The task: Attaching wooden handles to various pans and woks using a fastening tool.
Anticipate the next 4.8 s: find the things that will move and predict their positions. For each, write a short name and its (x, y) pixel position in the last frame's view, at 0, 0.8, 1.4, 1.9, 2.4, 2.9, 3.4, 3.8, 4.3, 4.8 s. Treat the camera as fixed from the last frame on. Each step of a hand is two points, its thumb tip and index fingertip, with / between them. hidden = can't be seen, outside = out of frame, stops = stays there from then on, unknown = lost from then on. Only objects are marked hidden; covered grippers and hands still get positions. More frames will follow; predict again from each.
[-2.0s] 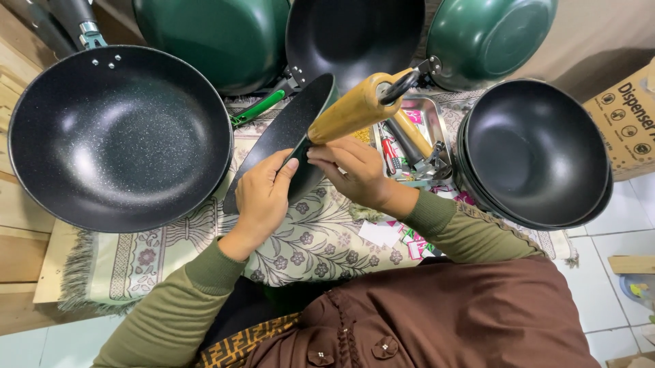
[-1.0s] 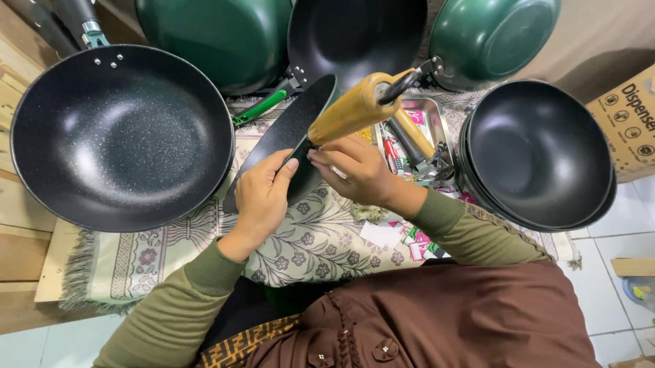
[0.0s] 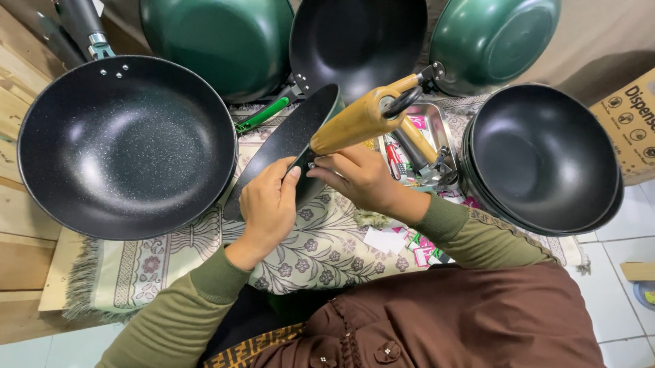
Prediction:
left hand: (292, 164)/(300, 163) (291, 163)/(300, 165) (293, 164)/(301, 166) (290, 163)/(301, 167) (291, 163)/(302, 167) (295, 165)/(303, 167) (293, 164)/(303, 165) (296, 164)/(304, 165) (293, 166)/(303, 155) (294, 165)/(301, 142)

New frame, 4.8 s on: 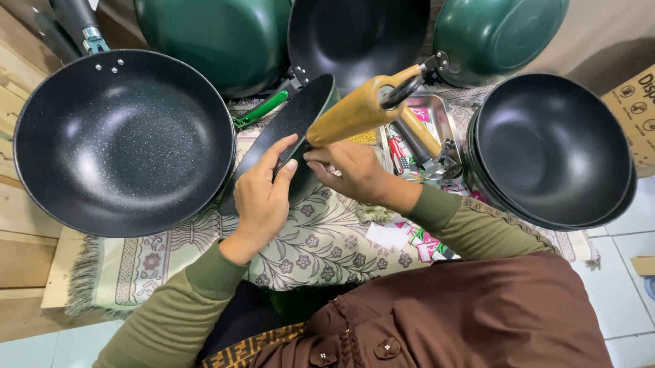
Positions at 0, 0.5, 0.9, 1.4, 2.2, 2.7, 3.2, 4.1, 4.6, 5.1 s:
green and black wok with wooden handle: (285, 141) (285, 141) (286, 144) (283, 141) (283, 142) (283, 141) (284, 149) (263, 138) (263, 136) (273, 139)
small clear plastic container: hidden hidden hidden hidden hidden hidden (365, 179) (335, 110) (317, 106) hidden
left hand: (289, 161)/(297, 137) (290, 161)/(302, 150) (292, 162)/(302, 158) (287, 158)/(296, 151) (287, 159)/(296, 155) (287, 158)/(295, 152) (265, 150)/(275, 145) (237, 146)/(243, 132) (236, 145)/(240, 133) (255, 145)/(256, 134)
right hand: (309, 157)/(305, 151) (309, 157)/(301, 155) (311, 160)/(309, 157) (308, 158)/(297, 154) (310, 160)/(307, 157) (312, 160)/(307, 158) (373, 159)/(368, 147) (356, 101)/(357, 97) (326, 117)/(332, 108) (318, 118)/(307, 90)

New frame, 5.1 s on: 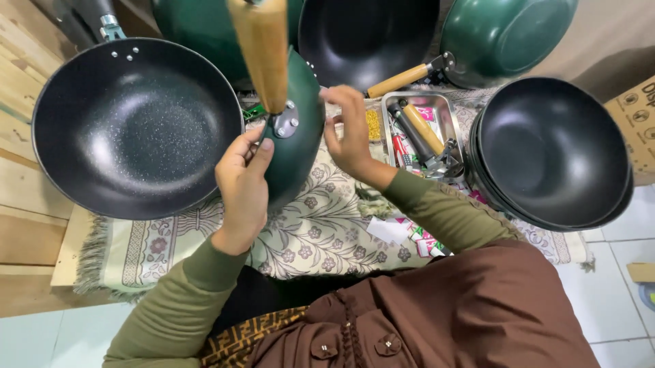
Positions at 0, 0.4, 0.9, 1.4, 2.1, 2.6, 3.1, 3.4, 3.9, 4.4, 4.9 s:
green and black wok with wooden handle: (287, 133) (300, 139) (328, 158) (335, 180) (332, 183) stops
left hand: (269, 138)/(270, 127) (312, 142)/(309, 130) (382, 140)/(381, 129) (354, 127)/(347, 101) (290, 128)/(283, 127) (285, 132)/(278, 130) (287, 133)/(278, 131) (289, 138)/(277, 127) (301, 149)/(282, 118) (307, 153)/(290, 115) (307, 155)/(291, 115)
right hand: (331, 114)/(322, 87) (303, 197)/(319, 114) (346, 179)/(364, 105) (388, 132)/(361, 104) (364, 123)/(347, 106) (363, 123)/(352, 109) (364, 122)/(353, 108) (366, 128)/(355, 111) (368, 139)/(357, 115) stops

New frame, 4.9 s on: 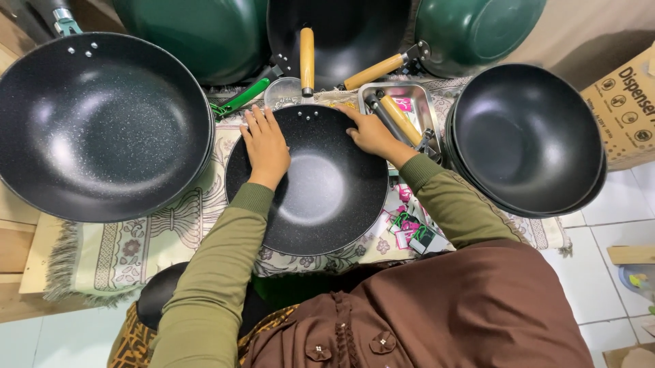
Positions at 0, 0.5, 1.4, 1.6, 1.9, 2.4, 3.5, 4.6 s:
red and white screwdriver: hidden hidden hidden hidden hidden (361, 111) (306, 158) (305, 160)
left hand: (285, 149)/(265, 108) (285, 148)/(266, 107) (389, 127)/(383, 127) (386, 133)/(380, 136) (392, 126)/(394, 121) (322, 135)/(321, 130) (305, 169)/(302, 161) (306, 176)/(297, 157)
right hand: (348, 131)/(337, 106) (348, 130)/(338, 105) (385, 131)/(386, 133) (379, 146)/(384, 144) (383, 132)/(389, 140) (368, 116)/(372, 119) (304, 171)/(307, 170) (305, 169)/(302, 171)

